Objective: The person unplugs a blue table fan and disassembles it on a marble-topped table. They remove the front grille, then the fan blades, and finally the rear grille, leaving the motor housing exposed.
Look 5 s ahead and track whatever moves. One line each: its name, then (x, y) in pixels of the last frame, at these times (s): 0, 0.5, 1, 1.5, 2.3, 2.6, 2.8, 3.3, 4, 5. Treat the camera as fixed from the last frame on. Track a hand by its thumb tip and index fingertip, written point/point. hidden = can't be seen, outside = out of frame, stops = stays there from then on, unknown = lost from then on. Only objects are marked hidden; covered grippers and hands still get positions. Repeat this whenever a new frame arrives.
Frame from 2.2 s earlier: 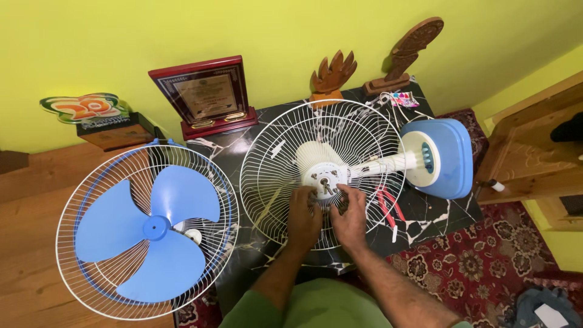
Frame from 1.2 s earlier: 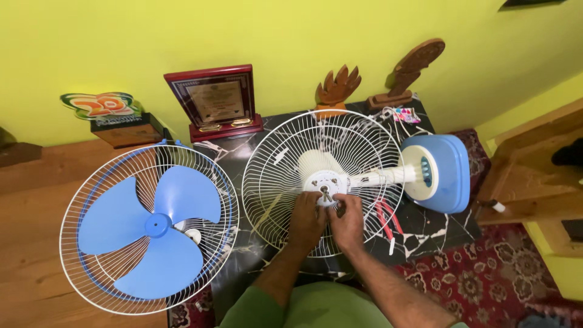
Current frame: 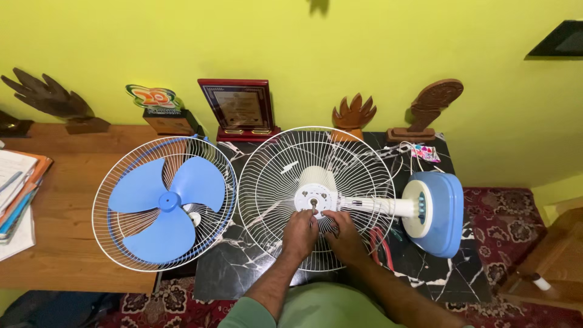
left hand: (314, 219)/(315, 213) (319, 222)/(321, 215) (320, 221)/(320, 216) (327, 211)/(322, 213) (326, 213)/(325, 221) (323, 209)/(321, 218) (322, 211)/(326, 217) (320, 221)/(323, 220) (325, 213)/(320, 216) (330, 216)/(327, 223)
right hand: (326, 235)/(324, 211) (330, 232)/(322, 213) (330, 232)/(320, 213) (340, 222)/(337, 208) (341, 225)/(334, 214) (338, 223)/(332, 213) (335, 223)/(327, 210) (325, 215)/(327, 213) (338, 218)/(332, 204) (334, 212)/(332, 221)

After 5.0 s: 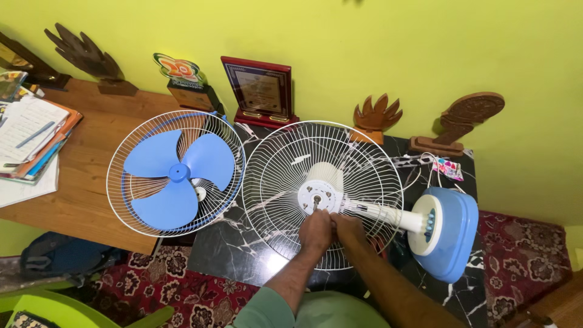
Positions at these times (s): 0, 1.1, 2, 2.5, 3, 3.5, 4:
left hand: (328, 218)/(325, 225) (323, 212)/(321, 219) (326, 216)/(324, 222) (322, 208)/(320, 215) (324, 213)/(332, 221) (360, 240)/(358, 250) (372, 275)/(375, 284)
right hand: (333, 216)/(328, 224) (335, 216)/(326, 218) (334, 217)/(327, 220) (336, 215)/(328, 216) (332, 215)/(326, 219) (364, 246)/(364, 240) (395, 275)/(396, 274)

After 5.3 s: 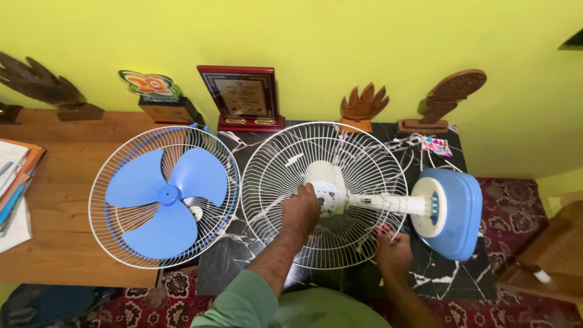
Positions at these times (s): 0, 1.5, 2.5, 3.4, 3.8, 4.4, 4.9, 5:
right hand: (382, 236)/(388, 238) (340, 209)/(342, 199) (329, 205)/(328, 196) (314, 204)/(316, 191) stops

